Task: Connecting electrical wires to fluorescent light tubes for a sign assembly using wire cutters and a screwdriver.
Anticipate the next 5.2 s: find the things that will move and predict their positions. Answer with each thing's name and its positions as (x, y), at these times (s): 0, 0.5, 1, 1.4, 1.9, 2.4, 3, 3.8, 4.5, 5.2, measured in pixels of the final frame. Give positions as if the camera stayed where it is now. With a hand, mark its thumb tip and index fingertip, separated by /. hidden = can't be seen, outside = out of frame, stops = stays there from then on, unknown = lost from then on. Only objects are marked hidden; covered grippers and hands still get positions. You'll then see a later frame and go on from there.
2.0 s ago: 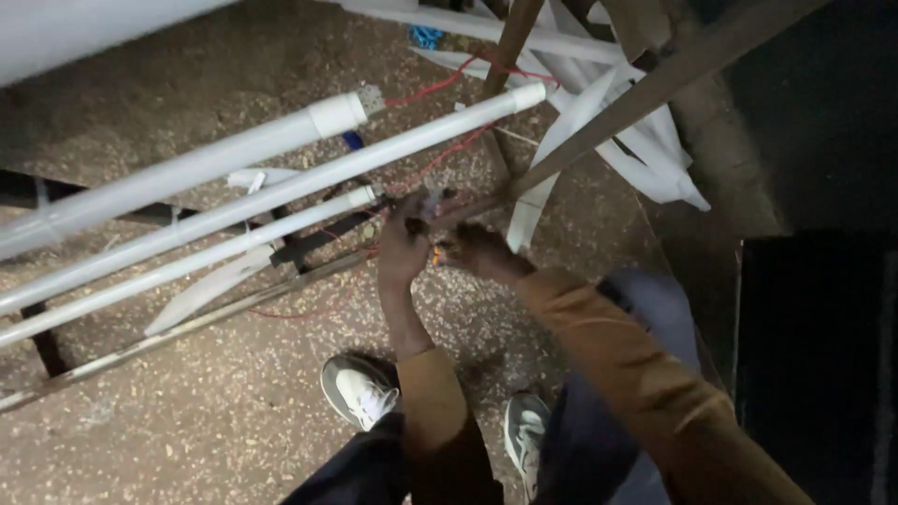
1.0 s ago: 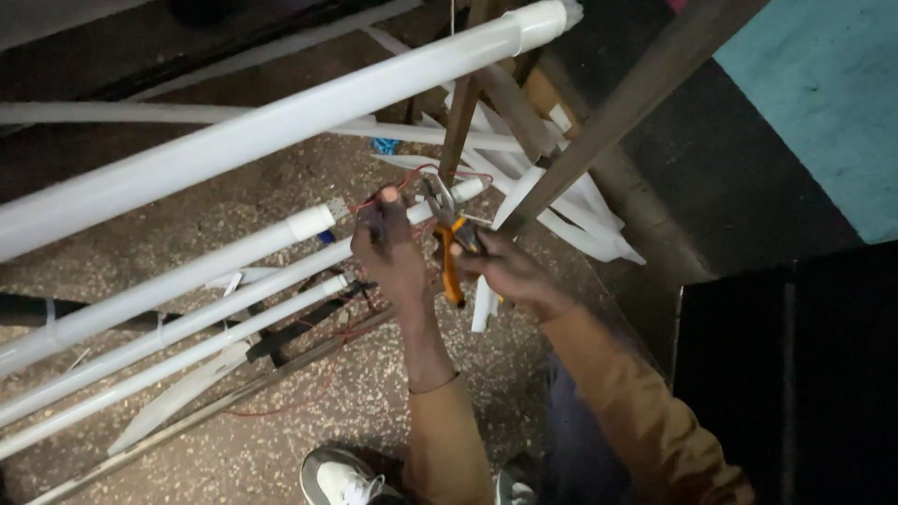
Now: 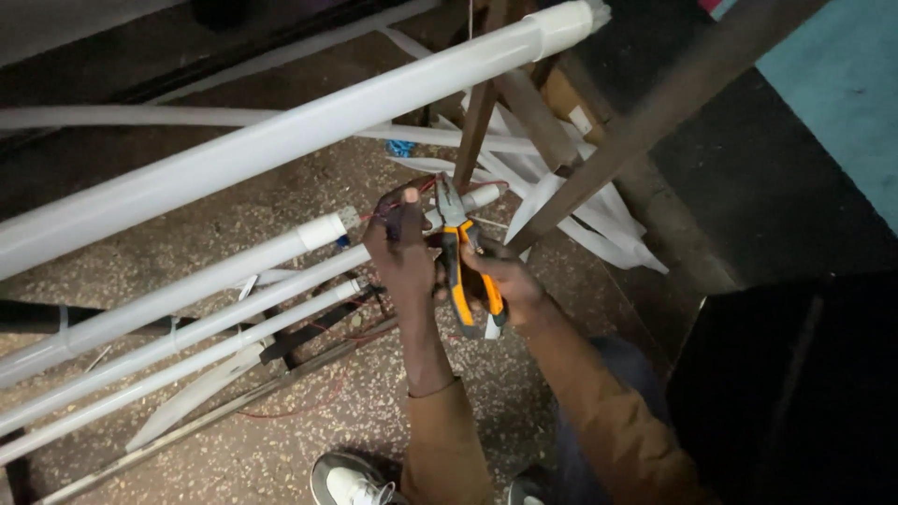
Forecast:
orange and black pliers: (462, 245) (460, 246) (476, 251) (463, 240) (463, 244) (462, 249) (456, 255) (454, 257) (466, 246) (479, 238)
left hand: (401, 193)/(409, 194) (399, 188)/(417, 196) (397, 193)/(412, 190) (406, 193)/(415, 190) (402, 193)/(415, 195) (409, 192)/(425, 210) (430, 185)/(428, 197) (427, 189)/(428, 195) (433, 202)/(433, 188) (439, 199)/(437, 192)
right hand: (464, 244)/(449, 249) (461, 248)/(450, 254) (487, 230)/(458, 252) (461, 250)/(451, 246) (463, 256)/(447, 249) (472, 237)/(452, 262) (470, 247)/(444, 255) (458, 250)/(445, 279) (464, 264)/(464, 253) (478, 266)/(484, 243)

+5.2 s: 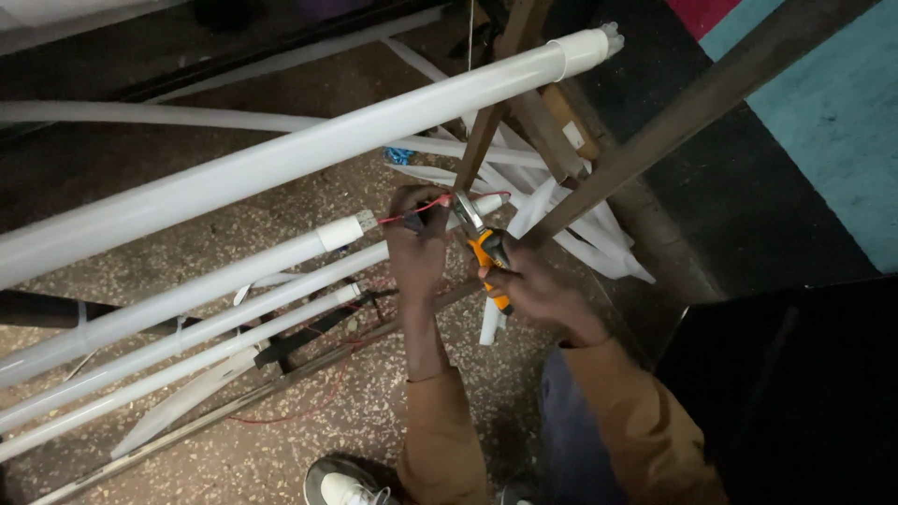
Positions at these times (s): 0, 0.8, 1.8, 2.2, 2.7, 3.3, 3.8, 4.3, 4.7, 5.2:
orange and black pliers: (481, 245) (482, 242) (476, 248) (474, 249) (473, 249) (464, 268) (470, 267) (414, 315) (394, 341) (415, 360)
small clear-handled screwdriver: (411, 223) (404, 241) (398, 239) (407, 240) (403, 239) (398, 249) (431, 271) (368, 295) (370, 326) (415, 288)
left hand: (449, 204)/(448, 198) (438, 201)/(441, 197) (428, 199)/(427, 196) (433, 199)/(436, 194) (435, 198)/(436, 192) (439, 209)/(430, 193) (450, 243)/(459, 233) (374, 298)/(379, 295) (378, 323)/(377, 325) (413, 284)/(409, 281)
right hand: (480, 272)/(485, 251) (476, 267)/(481, 263) (475, 271)/(480, 264) (473, 268)/(476, 261) (464, 258)/(469, 262) (459, 285)/(461, 287) (460, 281)/(458, 257) (422, 329)/(413, 314) (403, 321)/(401, 324) (431, 329)/(428, 317)

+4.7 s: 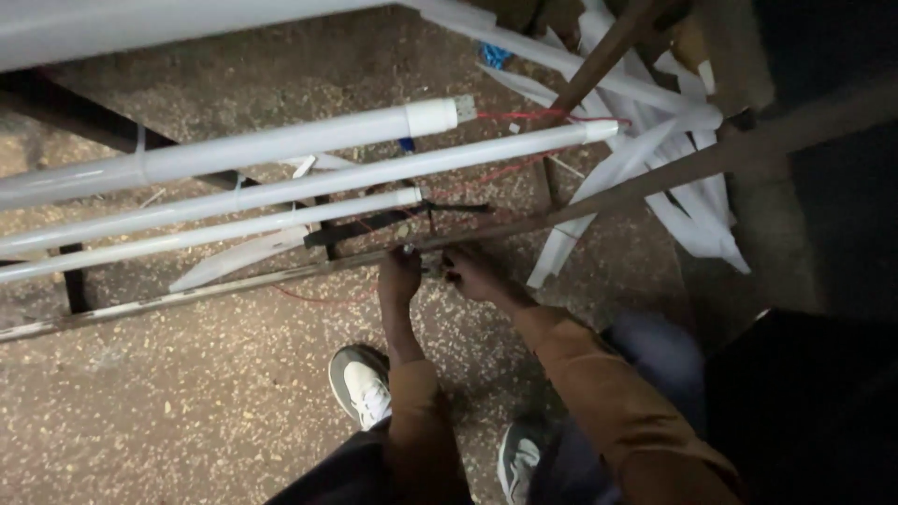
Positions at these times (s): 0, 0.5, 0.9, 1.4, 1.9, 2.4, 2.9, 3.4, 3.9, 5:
orange and black pliers: (441, 264) (461, 287) (461, 287) (461, 287) (461, 287) (461, 287) (461, 291) (545, 269) (534, 251) (558, 256)
small clear-handled screwdriver: (408, 250) (467, 220) (565, 241) (557, 256) (549, 243) (500, 252) hidden hidden hidden hidden
long red wire: (372, 267) (372, 267) (372, 267) (372, 267) (406, 264) (393, 263) (398, 271) (406, 263) (408, 259) (401, 273)
left hand: (417, 248)/(414, 251) (469, 213)/(461, 212) (508, 240)/(504, 219) (553, 294)/(551, 291) (499, 240)/(502, 232) (452, 246)/(453, 242) (453, 251)/(450, 250) (509, 237)/(501, 234) (503, 229)/(499, 224) (487, 221)/(486, 212)
right hand: (444, 251)/(442, 254) (473, 265)/(472, 253) (555, 248)/(554, 239) (552, 263)/(552, 260) (536, 243)/(529, 245) (498, 253)/(502, 244) (455, 303)/(457, 282) (504, 282)/(506, 282) (513, 263)/(517, 259) (512, 263)/(531, 259)

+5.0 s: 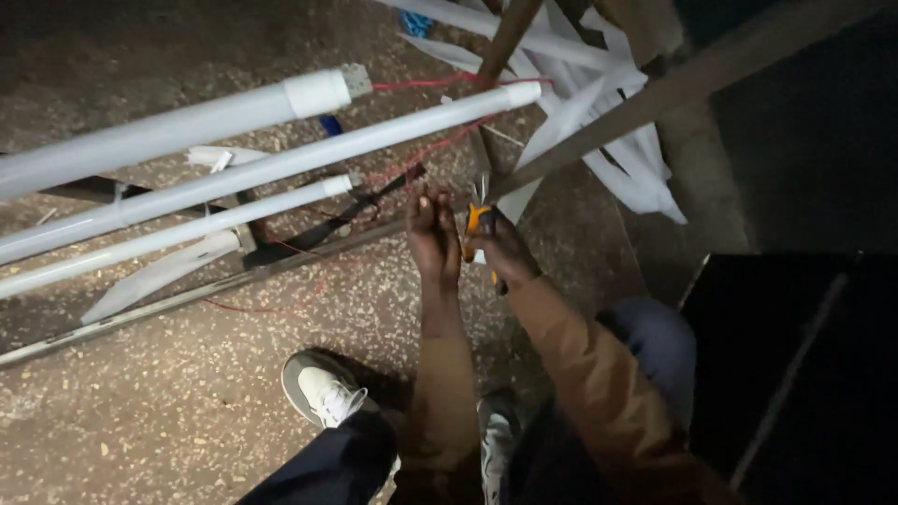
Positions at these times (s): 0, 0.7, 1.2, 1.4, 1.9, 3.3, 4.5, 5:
orange and black pliers: (481, 222) (471, 234) (473, 234) (468, 226) (463, 226) (450, 241) (463, 215) (456, 207)
left hand: (425, 197)/(423, 187) (425, 200)/(423, 190) (418, 194)/(432, 196) (427, 195)/(441, 191) (403, 202)/(418, 213) (367, 216)/(389, 234) (385, 192)/(403, 201) (395, 193)/(416, 198)
right hand: (458, 239)/(477, 232) (461, 248)/(463, 231) (458, 249)/(461, 234) (465, 249)/(463, 229) (466, 244)/(457, 227) (452, 246)/(452, 239) (480, 240)/(473, 218) (462, 225)/(470, 214)

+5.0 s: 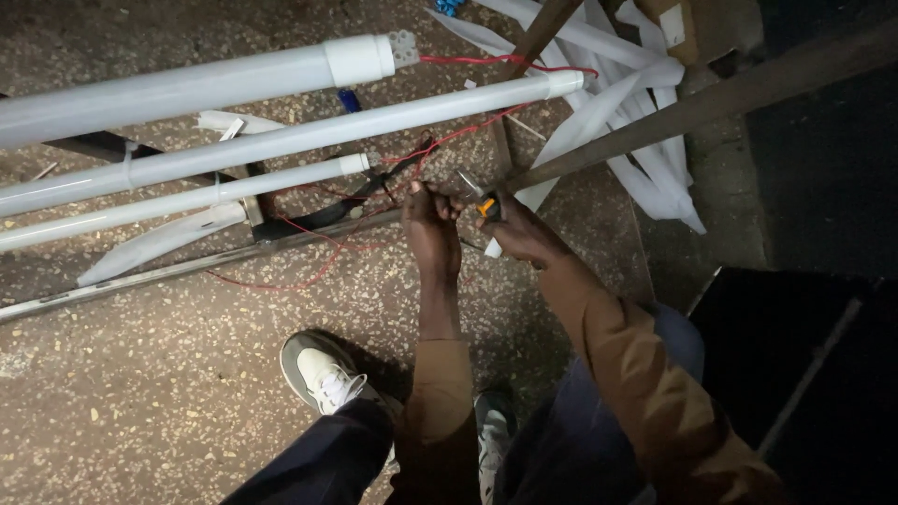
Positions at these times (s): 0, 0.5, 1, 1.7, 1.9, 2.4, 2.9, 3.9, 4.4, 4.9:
orange and black pliers: (485, 205) (484, 201) (509, 206) (496, 214) (495, 214) (493, 212) (494, 226) (494, 206) (489, 222) (485, 208)
left hand: (410, 181)/(432, 188) (404, 183)/(426, 188) (392, 188)/(412, 196) (396, 181)/(417, 187) (396, 181)/(418, 185) (396, 181)/(417, 185) (402, 183)/(416, 183) (457, 180)/(459, 179) (452, 184)/(453, 181) (441, 182)/(440, 176)
right hand: (475, 219)/(484, 209) (479, 221)/(485, 204) (494, 207)/(494, 204) (491, 233)/(498, 209) (486, 231)/(495, 208) (484, 230)/(494, 206) (475, 234)/(482, 226) (486, 222)/(493, 211) (467, 233)/(468, 229) (473, 225)/(478, 213)

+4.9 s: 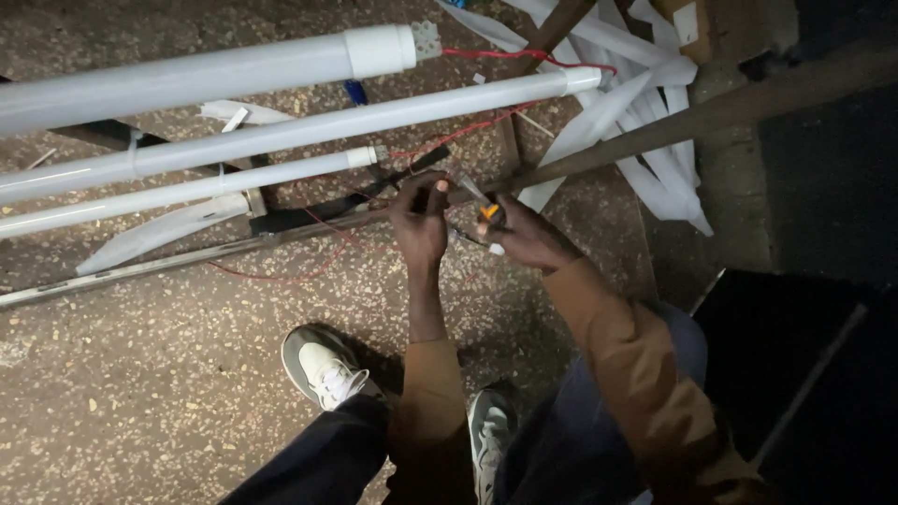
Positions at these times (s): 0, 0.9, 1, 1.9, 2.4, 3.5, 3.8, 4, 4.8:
orange and black pliers: (488, 210) (482, 201) (484, 202) (493, 199) (489, 201) (483, 198) (484, 195) (480, 206) (516, 224)
left hand: (446, 183)/(445, 177) (455, 186)/(448, 169) (454, 186)/(442, 163) (452, 188)/(451, 173) (447, 189)/(441, 172) (441, 193)/(443, 179) (444, 197)/(447, 188) (415, 203)/(418, 195) (375, 208)/(381, 202)
right hand: (475, 227)/(481, 215) (487, 218)/(487, 197) (483, 218)/(486, 199) (487, 218)/(495, 195) (487, 218)/(496, 196) (478, 218)/(480, 192) (476, 210)/(484, 191) (475, 223)/(485, 203) (458, 222)/(467, 205)

